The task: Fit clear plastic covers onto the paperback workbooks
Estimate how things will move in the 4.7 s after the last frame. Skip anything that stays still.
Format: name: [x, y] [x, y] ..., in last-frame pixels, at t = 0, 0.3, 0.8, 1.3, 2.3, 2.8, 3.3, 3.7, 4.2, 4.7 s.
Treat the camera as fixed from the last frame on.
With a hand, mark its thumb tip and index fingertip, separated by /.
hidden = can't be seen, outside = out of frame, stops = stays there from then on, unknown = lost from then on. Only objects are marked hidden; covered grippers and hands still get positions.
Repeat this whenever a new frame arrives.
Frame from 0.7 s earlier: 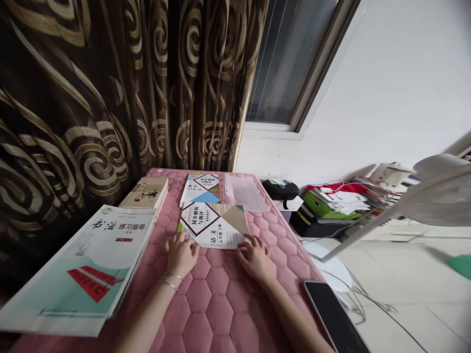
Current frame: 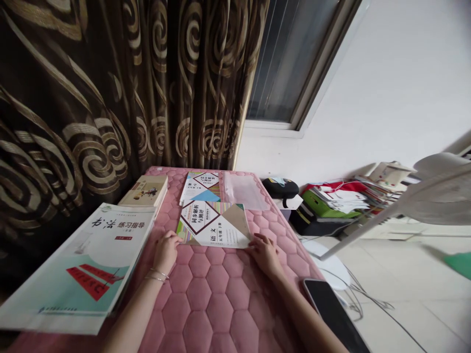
white and tan Chinese workbook: [213, 225] [214, 224] [211, 223] [208, 255] [209, 248] [211, 220] [213, 222] [217, 207] [221, 199] [217, 198]
left hand: [176, 242]/[184, 243] [171, 243]/[182, 243] [222, 242]/[225, 246] [185, 277]/[198, 273] [177, 229]/[171, 220] [187, 210]/[182, 209] [185, 204]/[182, 199] [185, 208]/[188, 210] [184, 206]/[187, 209] [184, 201]/[186, 205]
right hand: [249, 248]/[249, 246] [255, 247]/[250, 246] [235, 233]/[225, 230] [226, 234]/[231, 231] [234, 236]/[232, 243] [230, 213]/[232, 223] [237, 213]/[239, 223] [244, 218]/[247, 223] [245, 207]/[245, 211] [246, 206]/[245, 210]

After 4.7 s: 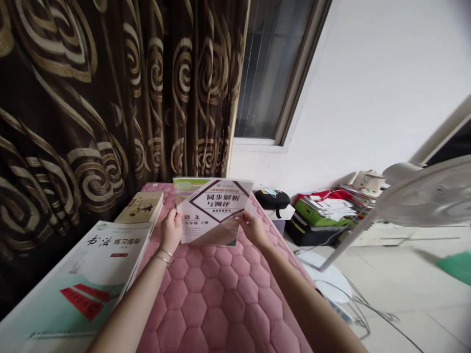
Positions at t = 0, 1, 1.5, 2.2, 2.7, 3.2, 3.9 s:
white and tan Chinese workbook: [211, 212] [193, 223] [84, 275] [83, 287] [87, 286] [93, 269] [93, 269]
left hand: [179, 215]/[181, 219] [173, 208]/[169, 211] unknown
right hand: [237, 218]/[237, 222] [219, 209]/[226, 218] [140, 247]/[143, 256] [131, 264]/[135, 269] [131, 263]/[139, 252] [170, 266]/[163, 261] [237, 225]/[233, 221]

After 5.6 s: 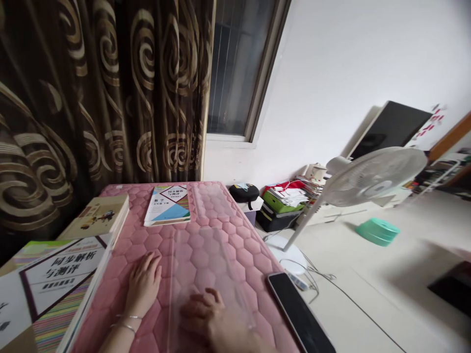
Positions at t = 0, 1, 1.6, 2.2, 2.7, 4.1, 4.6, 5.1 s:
white and blue math workbook: [169, 205] [169, 205] [169, 205] [169, 205] [169, 205] [167, 206] [166, 212] [166, 219]
clear plastic book cover: [205, 279] [198, 284] [179, 287] [185, 297] [187, 291] [176, 289] stops
left hand: [159, 267]/[161, 258] [176, 266]/[173, 278] [124, 277]/[129, 284] [116, 286]/[115, 279] [175, 293]/[179, 269] stops
right hand: [194, 340]/[181, 319] [177, 291]/[168, 290] [232, 257]/[234, 266] [242, 260]/[245, 267] [224, 269]/[221, 254] [175, 221]/[173, 220] unknown

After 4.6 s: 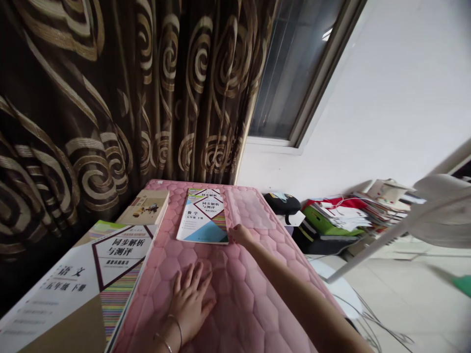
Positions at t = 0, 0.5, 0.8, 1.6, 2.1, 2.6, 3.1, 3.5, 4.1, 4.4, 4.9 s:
white and blue math workbook: [202, 211] [203, 219] [227, 234] [268, 303] [265, 302] [264, 300] [268, 300] [270, 304] [264, 302] [262, 301] [260, 300]
left hand: [211, 299]/[212, 272] [212, 299]/[212, 273] [213, 299]/[211, 276] [210, 298]/[212, 272] [211, 297]/[211, 273] outside/[233, 314] outside/[234, 314] outside/[235, 316] outside/[235, 315] outside/[234, 316] outside/[234, 317]

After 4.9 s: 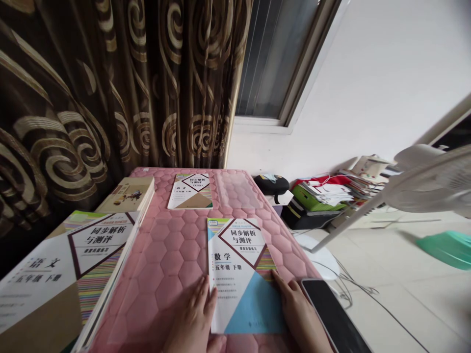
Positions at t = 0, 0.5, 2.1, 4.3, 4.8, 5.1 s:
white and blue math workbook: [242, 273] [245, 272] [249, 273] [217, 290] stops
clear plastic book cover: [196, 270] [196, 270] [196, 270] [221, 223] [218, 221] [208, 225]
left hand: [215, 333]/[219, 290] [237, 296]/[228, 262] [237, 297]/[228, 264] [204, 186]/[206, 188] [210, 212]/[214, 212] [217, 270]/[215, 253]
right hand: [290, 292]/[273, 273] [291, 292]/[274, 272] [262, 252]/[266, 259] unknown

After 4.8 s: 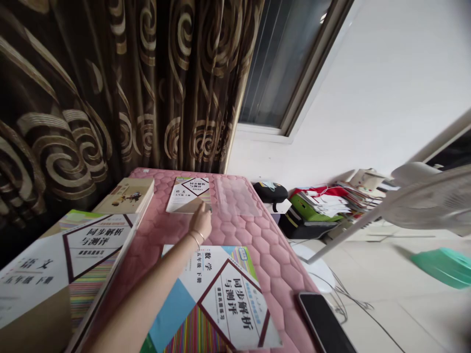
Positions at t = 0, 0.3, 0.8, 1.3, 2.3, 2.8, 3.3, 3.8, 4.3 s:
clear plastic book cover: [217, 227] [207, 231] stops
left hand: [209, 217]/[212, 218] [213, 279]/[212, 261] [187, 284]/[186, 259] [169, 274]/[170, 262] [167, 278]/[167, 263] [173, 295]/[186, 284] outside/[186, 288] [167, 347]/[185, 300] [168, 289]/[165, 295]

